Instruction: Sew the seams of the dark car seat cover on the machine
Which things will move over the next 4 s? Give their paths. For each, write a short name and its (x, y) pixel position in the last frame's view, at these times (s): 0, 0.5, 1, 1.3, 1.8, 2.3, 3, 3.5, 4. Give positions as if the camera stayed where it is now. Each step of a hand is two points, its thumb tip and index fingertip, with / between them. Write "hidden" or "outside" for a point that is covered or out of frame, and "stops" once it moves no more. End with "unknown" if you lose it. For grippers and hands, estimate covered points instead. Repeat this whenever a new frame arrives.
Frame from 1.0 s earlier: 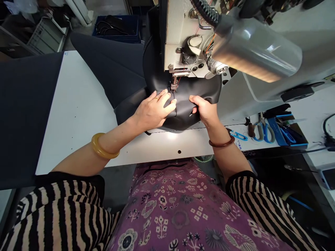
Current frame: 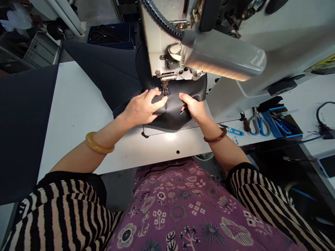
dark car seat cover: (135, 80) (138, 79) (138, 82) (138, 82) (137, 79) (136, 78) (136, 79) (125, 82) (128, 81)
left hand: (159, 111)/(166, 99) (151, 115)/(166, 108) (152, 110)/(166, 105) (154, 108)/(166, 102) (152, 105)/(165, 101) (153, 103)/(166, 101) (152, 106)/(165, 102) (157, 112)/(169, 103) (125, 119)/(119, 111)
right hand: (177, 95)/(181, 100) (168, 120)/(170, 114) (179, 101)/(186, 106) (179, 98)/(186, 102) (178, 94)/(184, 98) (175, 88)/(183, 93) (176, 85)/(179, 84) (176, 86)/(175, 78) unknown

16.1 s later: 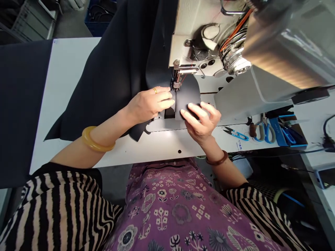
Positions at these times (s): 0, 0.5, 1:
left hand: (160, 99)/(171, 106) (162, 88)/(168, 95) (161, 84)/(166, 90)
right hand: (185, 117)/(183, 112) (187, 103)/(180, 103) (189, 96)/(180, 96)

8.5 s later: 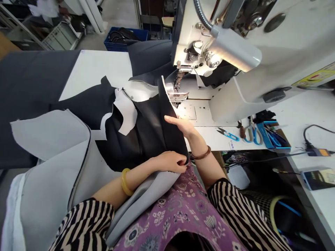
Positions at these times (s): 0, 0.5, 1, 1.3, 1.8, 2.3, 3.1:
dark seat cover with grey lining: (139, 136) (151, 138) (158, 131) stops
left hand: (185, 169)/(179, 166) (162, 109)/(155, 104) (176, 100)/(178, 93) (172, 98)/(177, 94) (170, 98)/(179, 94) (169, 95)/(175, 92) (169, 92)/(174, 94)
right hand: (164, 117)/(161, 111) (180, 116)/(175, 113) (193, 111)/(188, 112) (188, 101)/(188, 104) (189, 89)/(193, 89) (183, 83)/(186, 78) (185, 81)/(186, 77)

